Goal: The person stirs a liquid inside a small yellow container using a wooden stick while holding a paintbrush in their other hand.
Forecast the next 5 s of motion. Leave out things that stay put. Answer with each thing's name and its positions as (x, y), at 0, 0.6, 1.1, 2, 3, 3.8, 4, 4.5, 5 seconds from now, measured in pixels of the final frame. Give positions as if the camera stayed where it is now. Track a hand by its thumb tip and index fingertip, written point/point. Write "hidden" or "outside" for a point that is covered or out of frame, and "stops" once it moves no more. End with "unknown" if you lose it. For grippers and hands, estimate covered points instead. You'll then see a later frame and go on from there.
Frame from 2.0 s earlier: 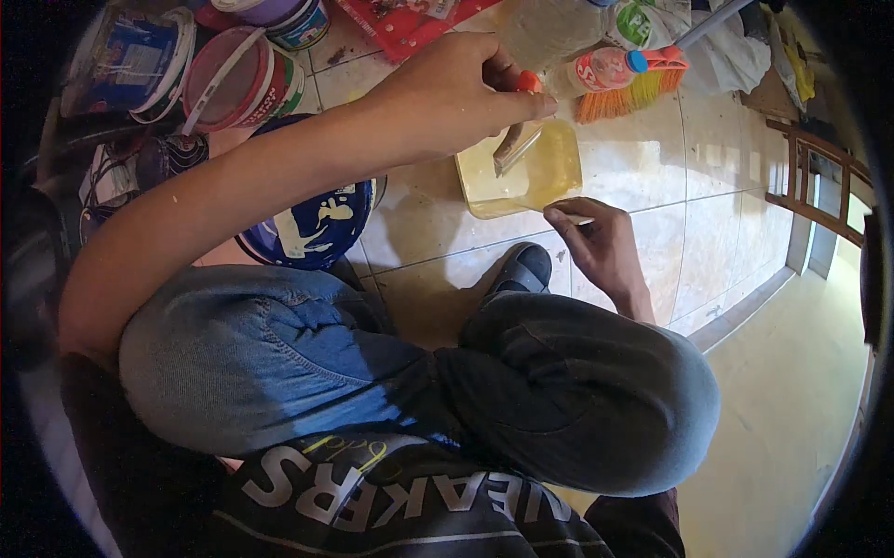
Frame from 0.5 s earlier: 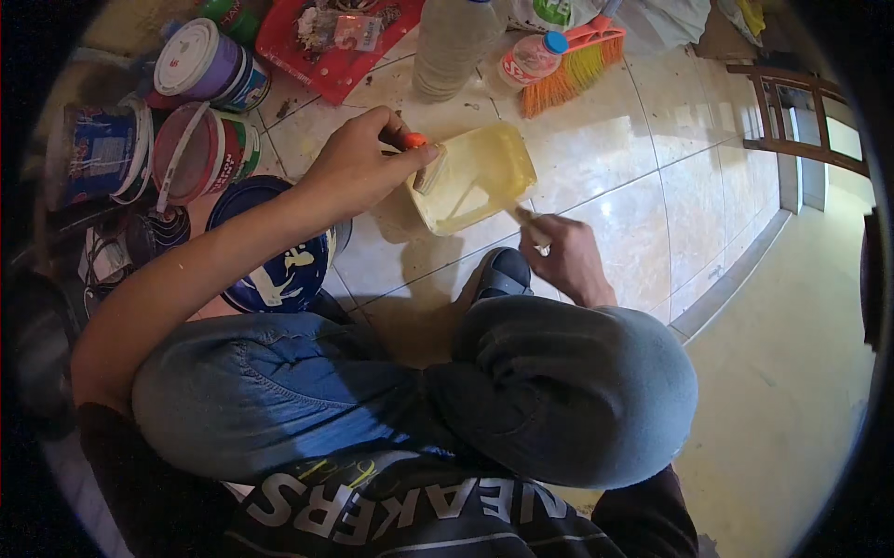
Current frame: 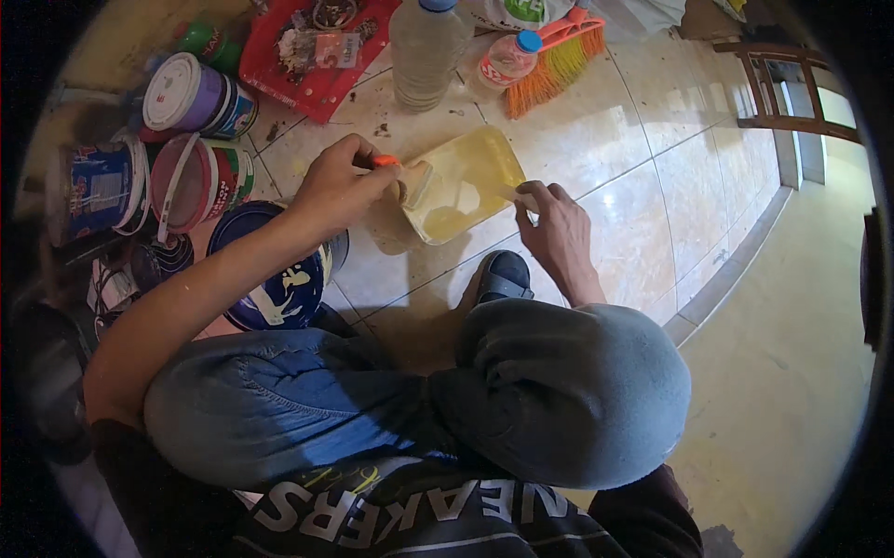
paintbrush with orange-tipped handle: (407, 177) (408, 154) (403, 143) (399, 134) (402, 128) (406, 127) (408, 129) (403, 125) (406, 120)
flat wooden stirring stick: (514, 195) (515, 190) (467, 204) (456, 204) (474, 196) (485, 200) (516, 173) (434, 207) (439, 213)
left hand: (391, 166)/(375, 166) (390, 145)/(376, 138) (378, 127)/(366, 123) (379, 110)/(365, 111) (380, 107)/(368, 109) (380, 102)/(374, 104) (381, 105)/(372, 107) (380, 103)/(371, 103) (381, 96)/(371, 97)
right hand: (522, 206)/(525, 193) (520, 206)/(521, 189) (502, 217)/(500, 199) (494, 216)/(493, 200) (502, 206)/(501, 189) (508, 211)/(506, 192) (529, 189)/(531, 172) (481, 216)/(470, 206) (490, 229)/(471, 214)

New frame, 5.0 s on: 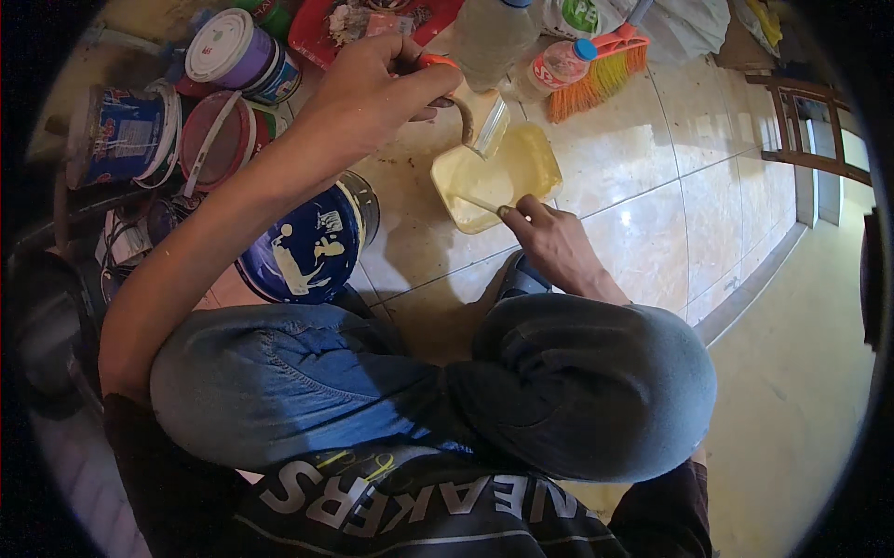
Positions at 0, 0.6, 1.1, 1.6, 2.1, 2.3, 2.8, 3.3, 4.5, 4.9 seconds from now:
flat wooden stirring stick: (481, 204) (508, 212) (509, 204) (507, 209) (510, 199) (517, 205) (546, 173) (540, 150) (516, 213) (512, 210)
right hand: (529, 226)/(512, 209) (560, 228)/(539, 214) (546, 193)/(549, 195) (545, 199)/(545, 196) (544, 208)/(543, 207) (559, 203)/(557, 203) (572, 203)/(572, 198) (571, 180)/(563, 168) (551, 216)/(552, 209) (558, 234)/(548, 218)

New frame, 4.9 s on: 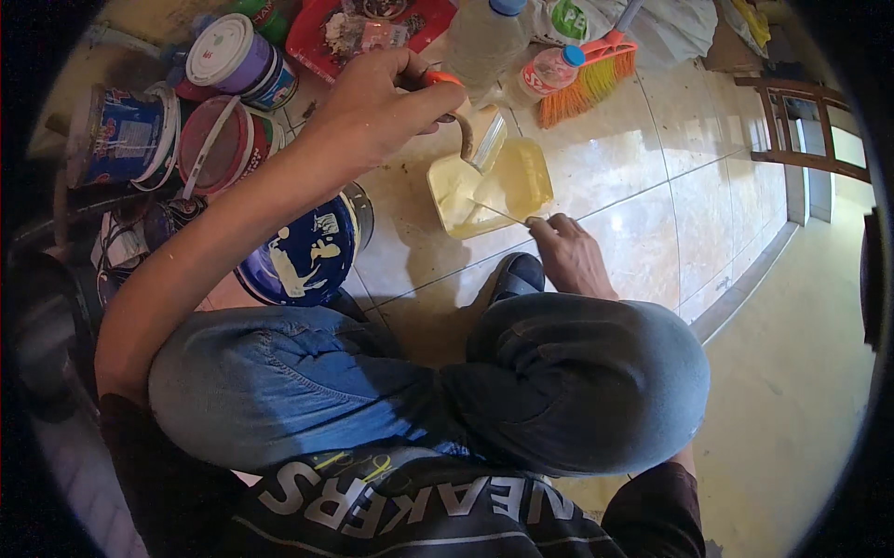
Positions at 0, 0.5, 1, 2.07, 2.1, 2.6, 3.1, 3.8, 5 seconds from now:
paintbrush with orange-tipped handle: (472, 121) (470, 123) (474, 122) (468, 123) (467, 121) (450, 150) (457, 151) (457, 134) (459, 130)
flat wooden stirring stick: (501, 213) (529, 195) (492, 206) (530, 191) (516, 193) (524, 207) (517, 195) (509, 197) (493, 188)
left hand: (458, 92)/(435, 94) (450, 91)/(437, 94) (455, 90)/(439, 94) (458, 95)/(439, 93) (453, 95)/(434, 94) (441, 135)/(421, 127) (436, 124)/(422, 121) (437, 105)/(421, 103) (440, 90)/(426, 93)
right hand: (547, 235)/(537, 220) (552, 215)/(546, 202) (534, 221)/(528, 204) (549, 214)/(546, 198) (538, 216)/(535, 200) (544, 222)/(544, 202) (529, 222)/(528, 203) (525, 222)/(529, 210) (516, 215)/(516, 202)

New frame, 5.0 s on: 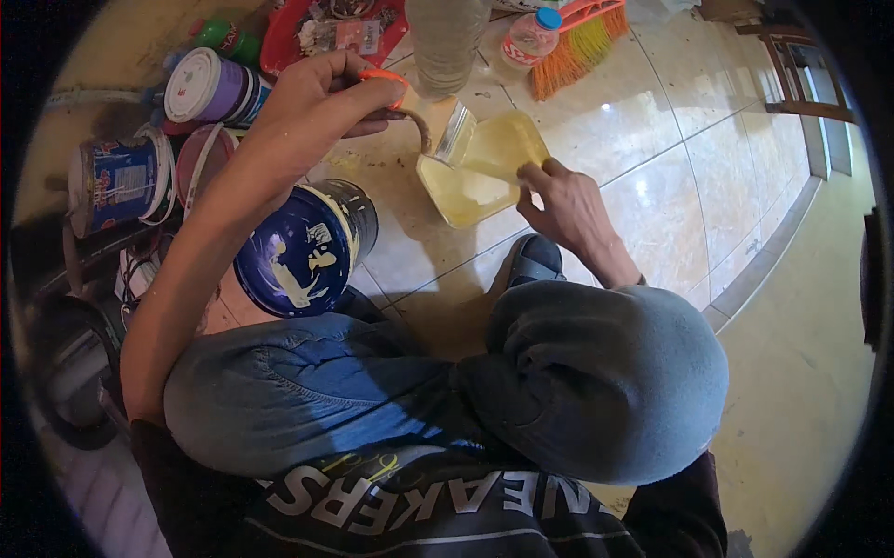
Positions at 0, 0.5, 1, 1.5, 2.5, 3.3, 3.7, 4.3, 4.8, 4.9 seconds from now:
paintbrush with orange-tipped handle: (430, 120) (435, 112) (425, 100) (424, 93) (436, 93) (439, 105) (442, 102) (437, 100) stops
flat wooden stirring stick: (494, 172) (482, 168) (467, 163) (512, 142) (467, 169) (502, 200) (518, 189) (512, 195) (515, 190) (512, 199)
left hand: (398, 83)/(391, 87) (405, 81)/(395, 85) (387, 64)/(384, 63) (387, 53)/(386, 56) (385, 48)/(387, 48) (403, 64)/(393, 77) (416, 72)/(406, 78) (420, 73)/(405, 81) (416, 69)/(402, 86) (415, 67)/(402, 85)
right hand: (523, 197)/(521, 183) (511, 185)/(511, 171) (506, 171)/(505, 161) (535, 153)/(538, 149) (498, 187)/(499, 179) (547, 203)/(528, 190) (564, 197)/(543, 189) (565, 205)/(550, 197) stops

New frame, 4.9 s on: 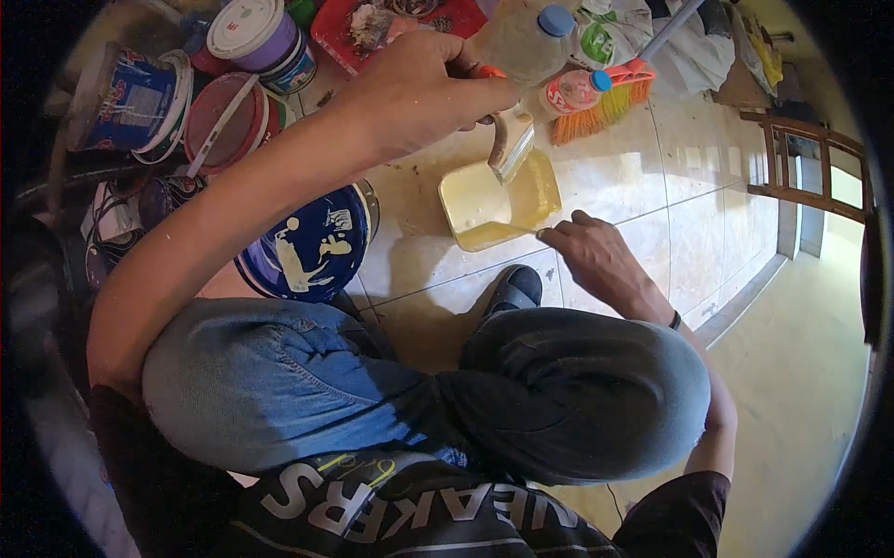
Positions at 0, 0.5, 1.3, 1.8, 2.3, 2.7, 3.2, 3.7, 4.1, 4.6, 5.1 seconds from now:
paintbrush with orange-tipped handle: (508, 126) (507, 125) (513, 131) (517, 131) (481, 174) (472, 175) (486, 165) (488, 132) (491, 131) (503, 136) (501, 137)
flat wooden stirring stick: (518, 229) (538, 173) (524, 217) (561, 218) (503, 216) (523, 215) (520, 203) (507, 222) (518, 214) (529, 201) (491, 215)
left hand: (513, 95)/(479, 102) (511, 95)/(478, 102) (509, 101)/(485, 96) (509, 97)/(481, 97) (464, 158)/(453, 146) (453, 162)/(440, 153) (461, 131)/(447, 126) (467, 94)/(452, 95) (479, 93)/(461, 95) stops
right hand: (569, 244)/(552, 234) (569, 201)/(559, 190) (553, 249)/(551, 242) (560, 233)/(561, 215) (530, 249)/(528, 231) (540, 242)/(538, 237) (532, 233)/(533, 232) (537, 241)/(535, 233) (542, 235)/(541, 231) (541, 230)/(541, 229) (521, 243)/(522, 246)

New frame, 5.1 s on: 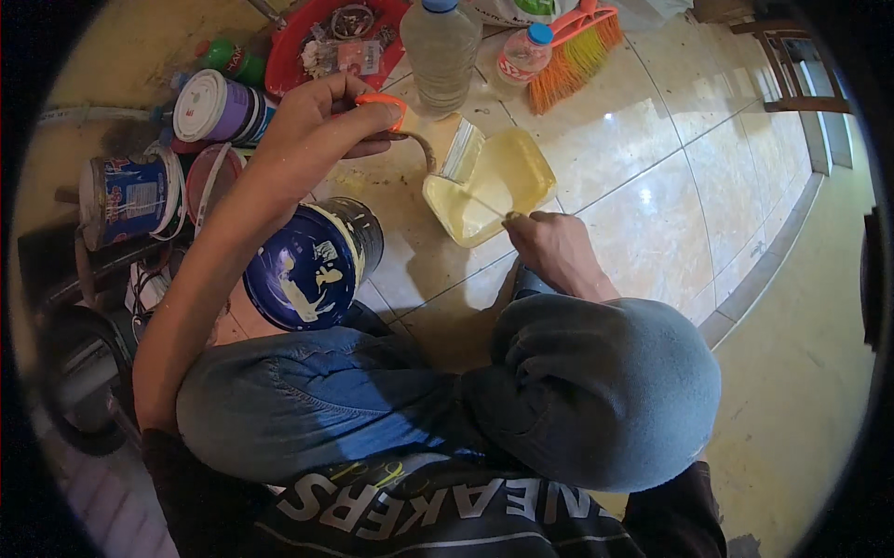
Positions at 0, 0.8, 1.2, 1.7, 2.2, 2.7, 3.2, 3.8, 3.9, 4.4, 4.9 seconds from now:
flat wooden stirring stick: (485, 205) (501, 197) (516, 191) (503, 191) (487, 172) (513, 200) (479, 232) (483, 231) (511, 207) (518, 206) (534, 191)
left hand: (393, 105)/(388, 109) (393, 106)/(388, 112) (395, 107)/(388, 111) (397, 108)/(392, 110) (395, 107)/(390, 109) (400, 106)/(393, 108) (400, 108)/(393, 111) (410, 108)/(399, 109) (411, 107)/(400, 109) (415, 111)/(403, 112) (418, 117)/(405, 117)
right hand: (522, 227)/(525, 229) (532, 222)/(534, 221) (541, 214)/(543, 211) (526, 214)/(528, 211) (514, 194)/(517, 193) (538, 210)/(547, 211) (517, 219)/(530, 224) (533, 222)/(539, 227) (546, 209)/(554, 216) (555, 200)/(566, 203) (564, 184)/(572, 187)

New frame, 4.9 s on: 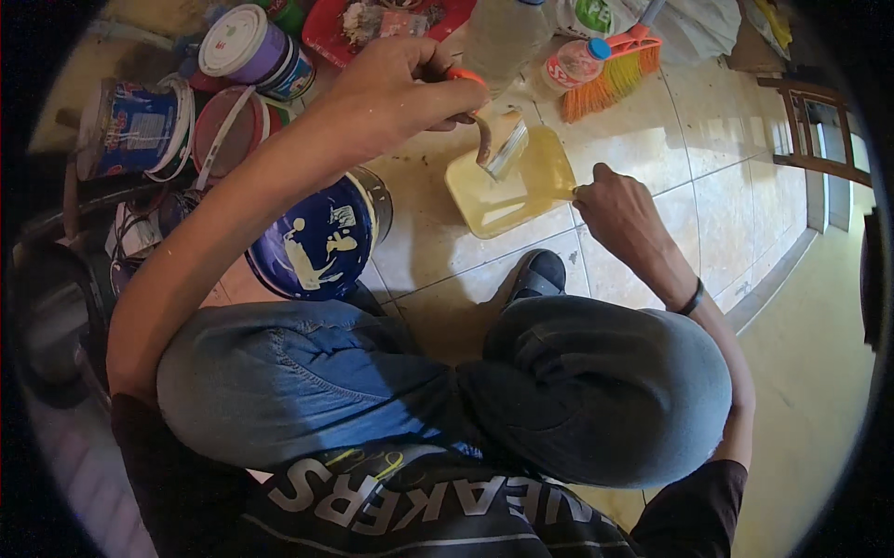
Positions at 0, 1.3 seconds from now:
right hand: (588, 193)/(594, 197) (572, 207)/(576, 210)

